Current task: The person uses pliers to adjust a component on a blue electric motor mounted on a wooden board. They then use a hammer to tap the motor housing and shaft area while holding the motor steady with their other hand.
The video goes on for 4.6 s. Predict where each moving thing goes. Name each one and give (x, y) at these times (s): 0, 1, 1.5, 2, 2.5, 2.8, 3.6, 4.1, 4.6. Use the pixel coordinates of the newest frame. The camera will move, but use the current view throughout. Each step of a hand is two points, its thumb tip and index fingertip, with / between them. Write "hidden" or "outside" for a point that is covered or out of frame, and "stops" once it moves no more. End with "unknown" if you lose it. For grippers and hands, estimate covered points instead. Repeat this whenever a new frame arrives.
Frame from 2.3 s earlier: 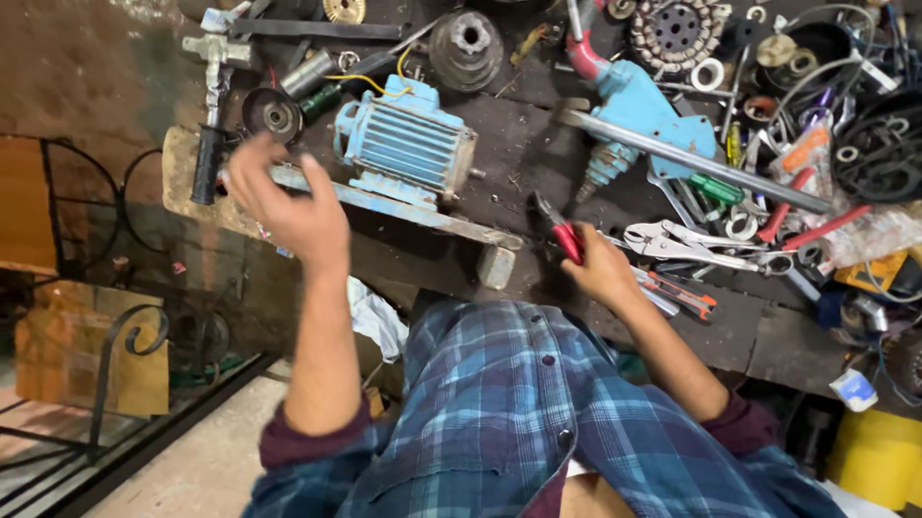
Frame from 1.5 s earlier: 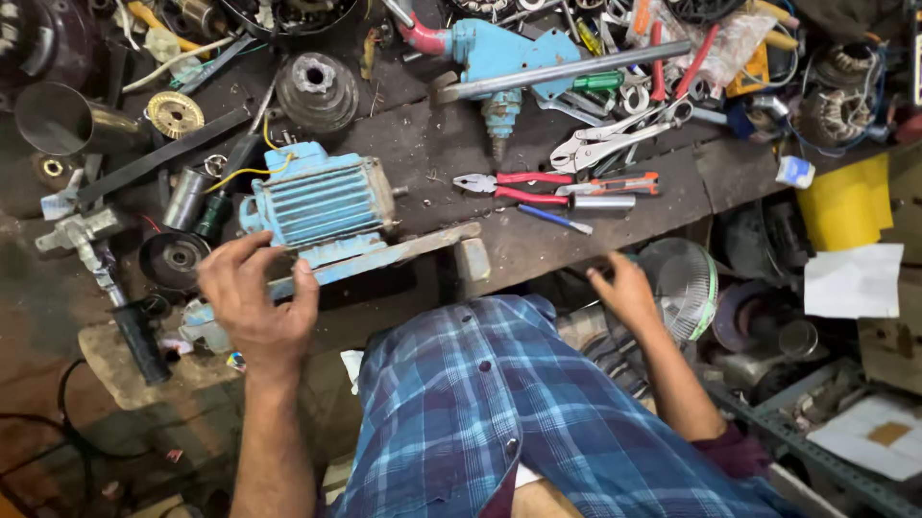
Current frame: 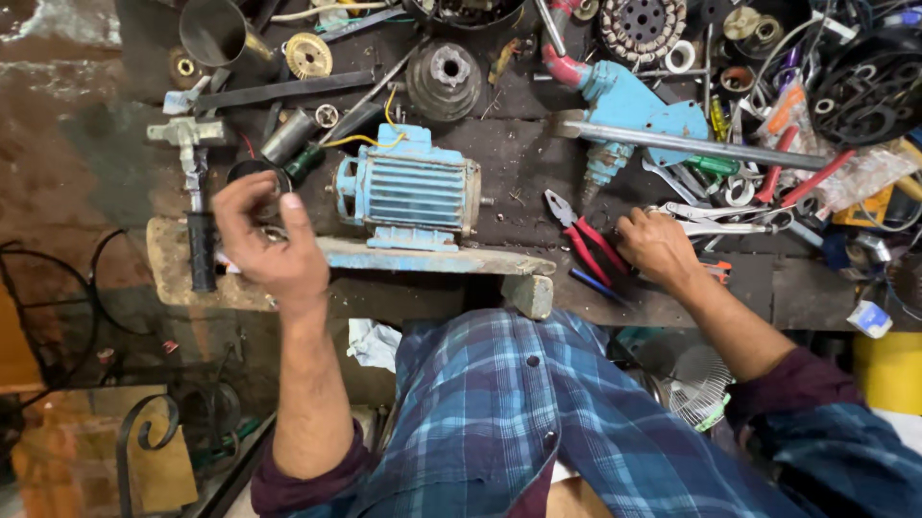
small silver wrench: hidden (483, 240) (489, 237) (503, 215) (497, 234) (494, 235) (480, 234) (480, 213) (465, 217)
left hand: (288, 192)/(264, 184) (301, 179)/(280, 175) (299, 180)/(283, 178) (297, 181)/(283, 178) (295, 187)/(280, 186) (291, 190)/(278, 189) (293, 190)/(281, 186) (291, 188)/(279, 185) (285, 192)/(274, 193)
right hand: (622, 243)/(630, 233) (483, 238)/(491, 230) (480, 229)/(485, 221) (500, 221)/(498, 216) (502, 241)/(500, 232) (489, 244)/(486, 231) (482, 242)/(477, 233) (477, 198)/(470, 189) (462, 209)/(462, 211)

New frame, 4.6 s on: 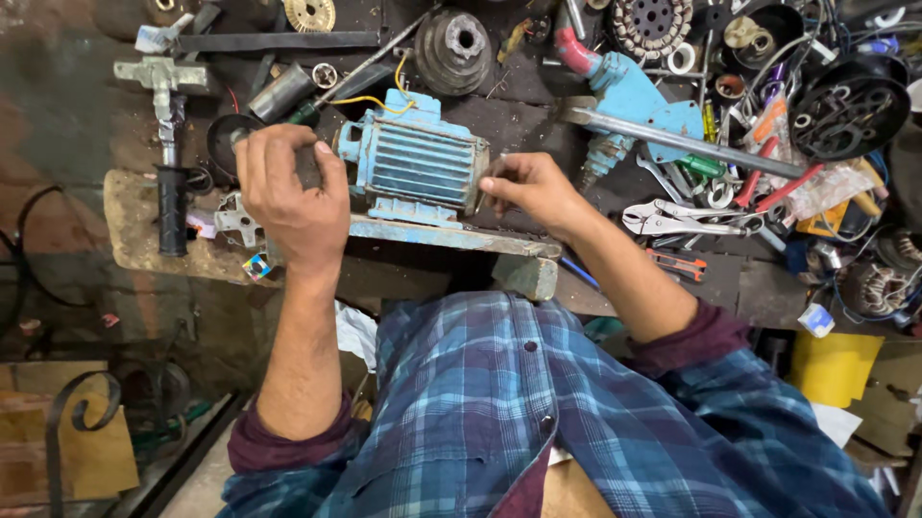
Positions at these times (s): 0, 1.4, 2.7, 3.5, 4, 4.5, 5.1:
small silver wrench: (483, 194) (496, 212) (493, 212) (505, 192) (496, 195) (507, 209) (510, 218)
right hand: (481, 186)/(479, 189) (487, 219)/(499, 218) (493, 220)/(499, 209) (503, 155)/(507, 146) (486, 104)/(516, 125) (504, 221)/(509, 205) (509, 222)/(524, 213)

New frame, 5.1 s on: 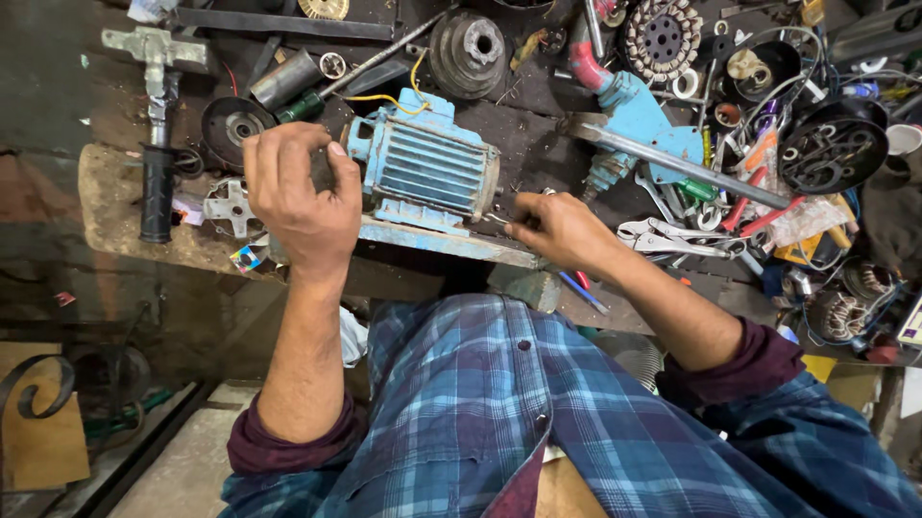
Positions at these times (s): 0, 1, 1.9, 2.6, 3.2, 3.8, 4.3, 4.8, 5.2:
left hand: (330, 142)/(321, 139) (332, 145)/(323, 144) (333, 143)/(323, 139) (331, 142)/(321, 141) (327, 142)/(317, 144) (327, 144)/(317, 145) (325, 144)/(317, 143) (293, 157)/(284, 152) (258, 274)/(246, 276)
right hand: (509, 229)/(524, 220) (507, 227)/(523, 217) (495, 221)/(511, 223) (504, 228)/(510, 223) (502, 224)/(506, 209) (496, 224)/(521, 223) (494, 221)/(516, 221) (502, 221)/(505, 215) (497, 226)/(505, 220)

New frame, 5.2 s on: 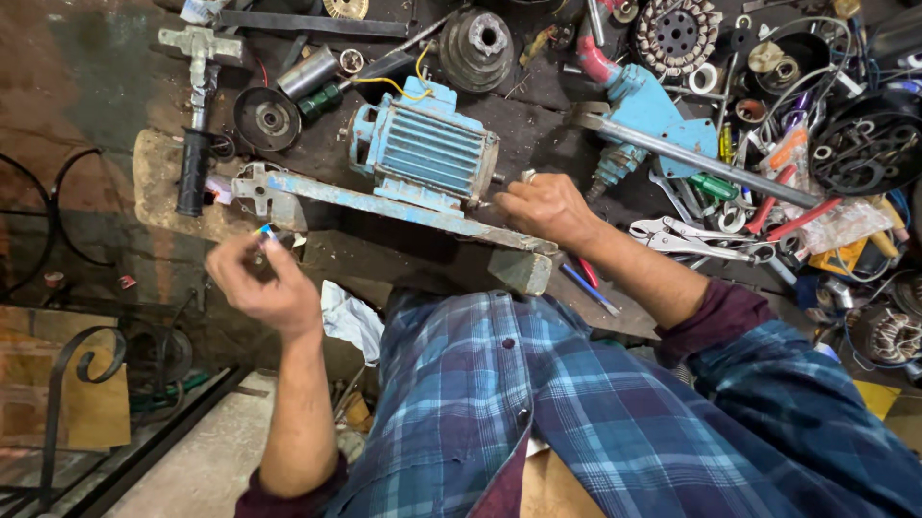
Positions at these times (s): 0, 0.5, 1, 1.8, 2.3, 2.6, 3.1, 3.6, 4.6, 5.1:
left hand: (268, 238)/(257, 239) (326, 320)/(318, 323) (328, 316)/(325, 317) (343, 301)/(342, 305) (337, 289)/(335, 291) (341, 297)/(340, 301) (342, 291)/(339, 294) (349, 287)/(345, 290) (356, 274)/(353, 275) (342, 289)/(339, 292)
right hand: (499, 212)/(505, 205) (495, 208)/(502, 200) (491, 208)/(506, 205) (491, 195)/(504, 220) (500, 204)/(500, 189) (495, 200)/(497, 190) (487, 203)/(498, 195) (482, 193)/(497, 212) (504, 211)/(509, 198) (493, 200)/(496, 191)

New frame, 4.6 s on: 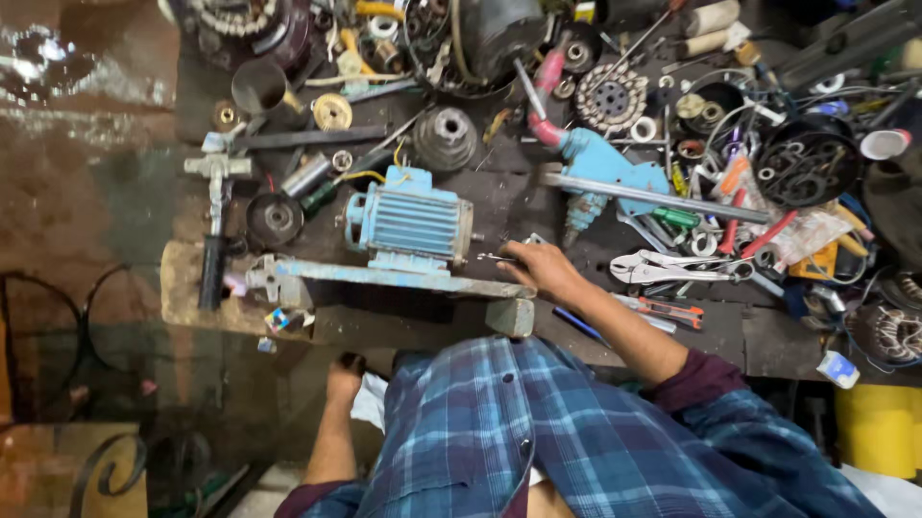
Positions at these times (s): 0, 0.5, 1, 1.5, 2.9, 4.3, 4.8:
small silver wrench: (503, 259) (488, 255) (484, 258) (482, 264) (484, 254) stops
left hand: (367, 349)/(365, 350) (356, 366)/(352, 370) (358, 370)/(352, 374) (357, 367)/(354, 369) stops
right hand: (499, 271)/(502, 259) (488, 263)/(489, 254) (484, 264)/(489, 255) (473, 269)/(500, 264) (474, 262)/(493, 270) (473, 268)/(497, 260) (470, 260)/(499, 276)

